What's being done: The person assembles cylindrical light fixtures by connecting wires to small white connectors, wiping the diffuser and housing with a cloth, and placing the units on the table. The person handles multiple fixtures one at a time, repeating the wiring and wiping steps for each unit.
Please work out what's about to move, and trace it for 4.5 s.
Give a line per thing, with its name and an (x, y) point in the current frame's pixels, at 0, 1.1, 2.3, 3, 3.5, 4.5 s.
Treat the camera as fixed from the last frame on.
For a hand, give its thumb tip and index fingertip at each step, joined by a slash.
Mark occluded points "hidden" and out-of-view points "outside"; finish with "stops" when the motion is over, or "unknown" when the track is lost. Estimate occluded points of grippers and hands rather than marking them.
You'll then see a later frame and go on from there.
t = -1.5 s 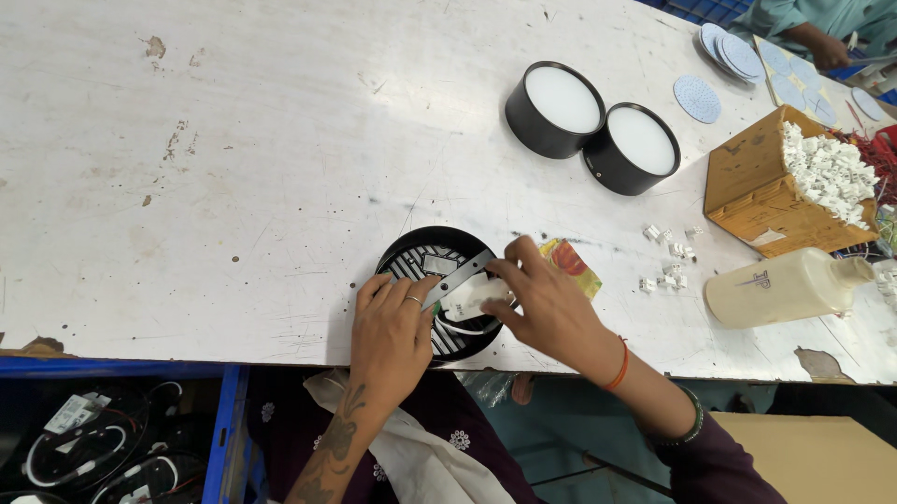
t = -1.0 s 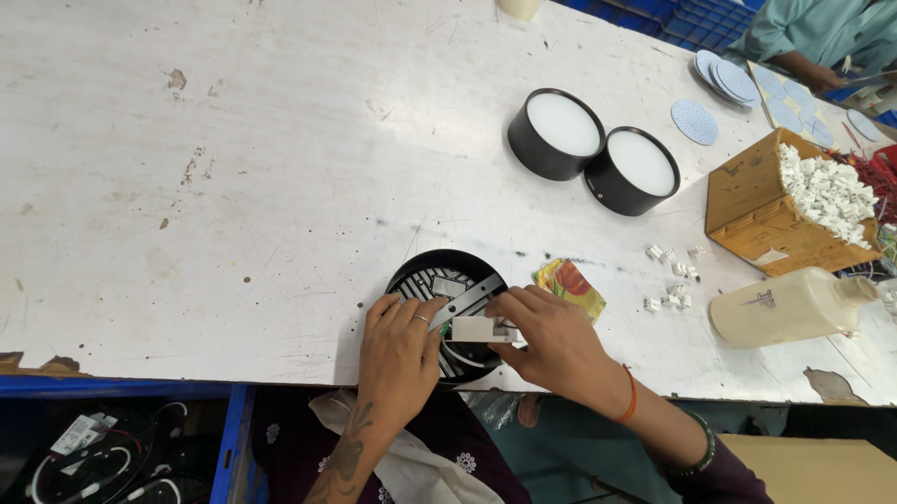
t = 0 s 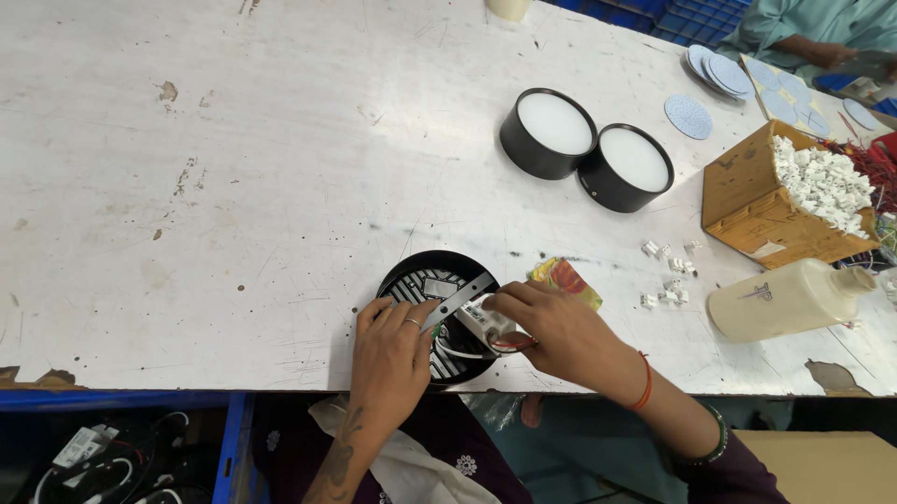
black cylindrical light fixture: (439, 315) (436, 309) (443, 309) (452, 310) (452, 319) (665, 133)
white LED driver with wires: (485, 319) (479, 315) (468, 295) (469, 296) (456, 318) (660, 137)
left hand: (427, 328)/(436, 303) (427, 326)/(433, 301) (435, 327)/(440, 304) (432, 331)/(440, 304) (405, 320)/(401, 288) (310, 313)/(308, 308)
right hand: (512, 341)/(488, 312) (473, 346)/(505, 321) (486, 326)/(482, 277) (485, 313)/(458, 279) (471, 329)/(435, 301) (662, 143)/(673, 127)

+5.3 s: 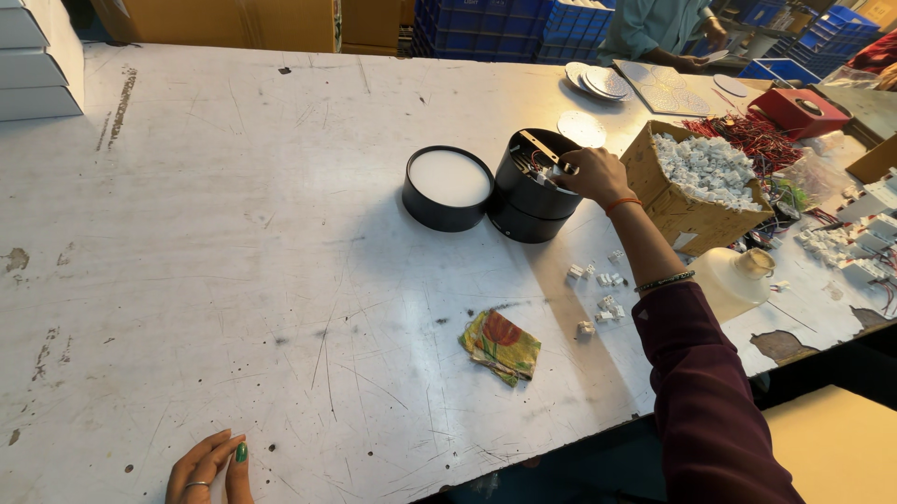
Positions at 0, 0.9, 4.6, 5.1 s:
left hand: (241, 451)/(240, 445) outside unknown
right hand: (544, 179)/(553, 159) (340, 500)/(316, 458) (511, 338)/(516, 327) (514, 338)/(518, 333)

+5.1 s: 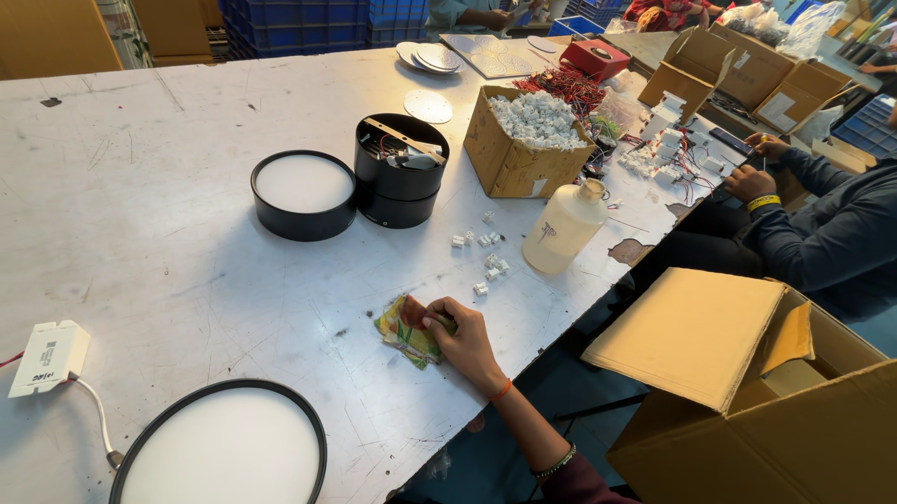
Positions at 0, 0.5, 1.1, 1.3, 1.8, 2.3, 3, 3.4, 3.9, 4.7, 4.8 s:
yellow and red patterned cloth: (411, 329) (414, 310) (256, 423) (251, 431) (242, 386) (192, 400) (247, 378) (241, 494) (311, 473) (260, 400) (228, 374)
black cylindrical light fixture: (219, 459) (236, 459) (219, 467) (215, 470) (248, 468) (263, 464) (267, 464) (270, 458) (266, 464) (295, 425) (297, 441)
right hand: (426, 321)/(428, 315) (421, 302)/(420, 298) outside/(241, 463) outside/(234, 481) (260, 500)/(228, 421) (227, 499)/(186, 435) (265, 475)/(240, 400) outside outside (308, 490)/(252, 458) (265, 401)/(219, 393)

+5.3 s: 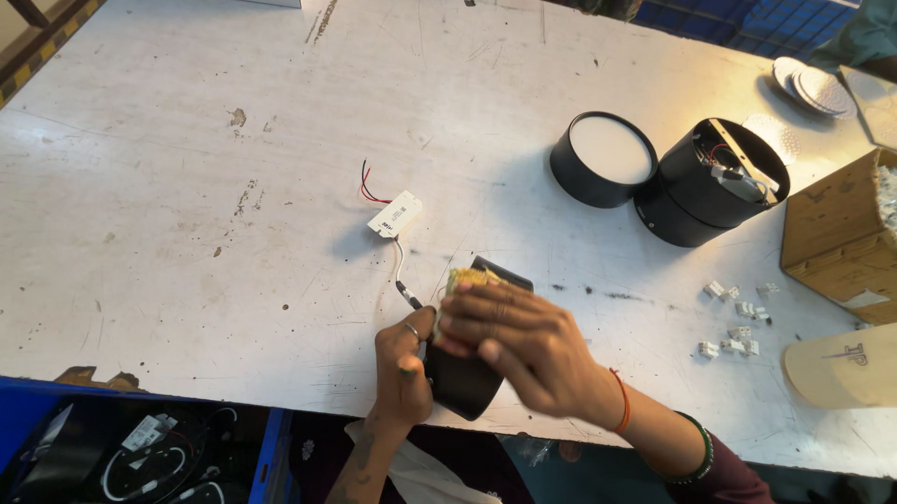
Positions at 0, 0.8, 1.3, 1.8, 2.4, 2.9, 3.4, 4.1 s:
yellow and red patterned cloth: (465, 297) (508, 285) (505, 285) (549, 289) (528, 253) (549, 318) (504, 359) (581, 329)
black cylindrical light fixture: (474, 339) (479, 346) (494, 332) (489, 313) (505, 305) (500, 318) (443, 289) (472, 310)
left hand: (404, 363)/(435, 349) (393, 355)/(406, 362) (489, 360)/(445, 296) (476, 363)/(421, 292) (503, 346)/(460, 291) (498, 363)/(451, 322) (429, 320)/(405, 300) (429, 307)/(425, 315)
right hand: (481, 341)/(449, 320) (523, 268)/(485, 261) (496, 356)/(461, 306) (562, 271)/(520, 252) (505, 320)/(485, 269) (577, 277)/(532, 282) (518, 336)/(502, 328) (603, 318)/(603, 290)

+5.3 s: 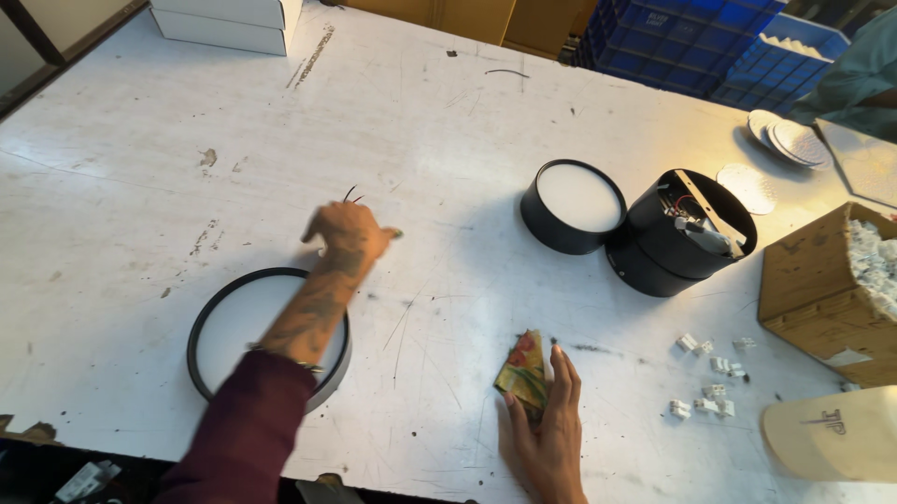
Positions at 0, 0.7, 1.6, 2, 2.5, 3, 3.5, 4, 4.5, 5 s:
yellow and red patterned cloth: (524, 374) (510, 394) stops
white LED driver with wires: hidden (407, 331) (400, 348) (403, 342) stops
small white wire connector: hidden hidden (524, 373) (471, 357) (479, 351) (477, 352) (476, 364) (471, 352) (482, 341) (476, 354)
left hand: (401, 235)/(348, 236) (439, 368)/(476, 327) (454, 382)/(463, 364) (447, 371)/(451, 359) (441, 373)/(453, 359) (441, 371)/(451, 359) (442, 378)/(451, 366) (444, 373)/(451, 361) (454, 387)/(467, 369) (440, 367)/(441, 349)
right hand: (511, 394)/(559, 349) (563, 401)/(587, 365) (522, 380)/(515, 360) (467, 357)/(460, 354) (471, 363)/(467, 343) (476, 363)/(469, 348) (471, 376)/(463, 364) (467, 366)/(461, 348) (480, 350)/(473, 334) (473, 363)/(464, 351)

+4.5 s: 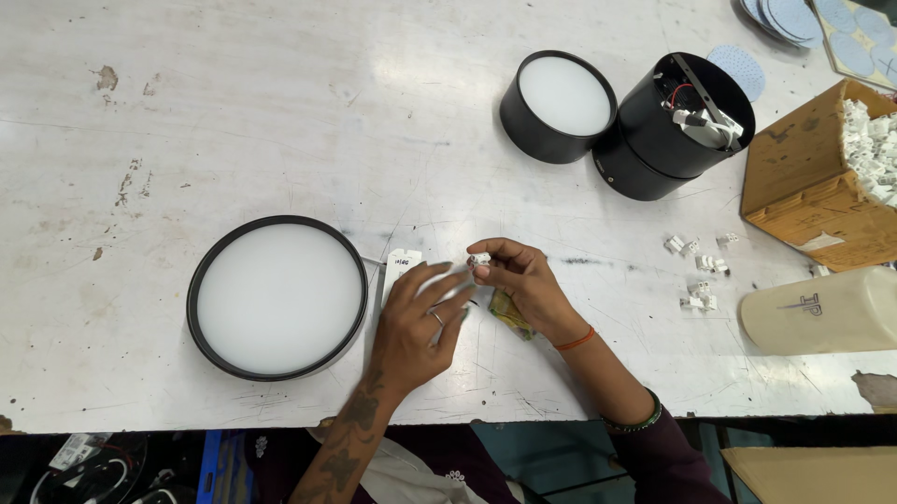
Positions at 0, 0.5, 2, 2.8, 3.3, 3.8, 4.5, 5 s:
black cylindrical light fixture: (278, 298) (278, 298) (278, 298) (297, 301) (344, 286) (330, 267) (351, 283) (350, 286)
white LED driver with wires: (402, 269) (405, 268) (408, 272) (408, 276) (444, 330) (590, 285) (344, 290) (333, 293)
small white wire connector: (479, 260) (476, 274) (490, 263) (513, 245) (580, 212) (763, 173) (462, 243) (440, 345)
left hand: (458, 309)/(471, 291) (441, 291)/(441, 274) (450, 320)/(454, 302) (353, 353)/(364, 324) (348, 323)/(372, 301) (259, 263)/(267, 256) (287, 281)/(295, 275) (289, 286)/(297, 281)
right hand: (478, 269)/(470, 254) (473, 284)/(463, 272) (482, 267)/(476, 260) (516, 238)/(500, 231) (596, 188)/(574, 175) (766, 155)/(754, 142) (457, 235)/(447, 241) (379, 284)/(384, 266)

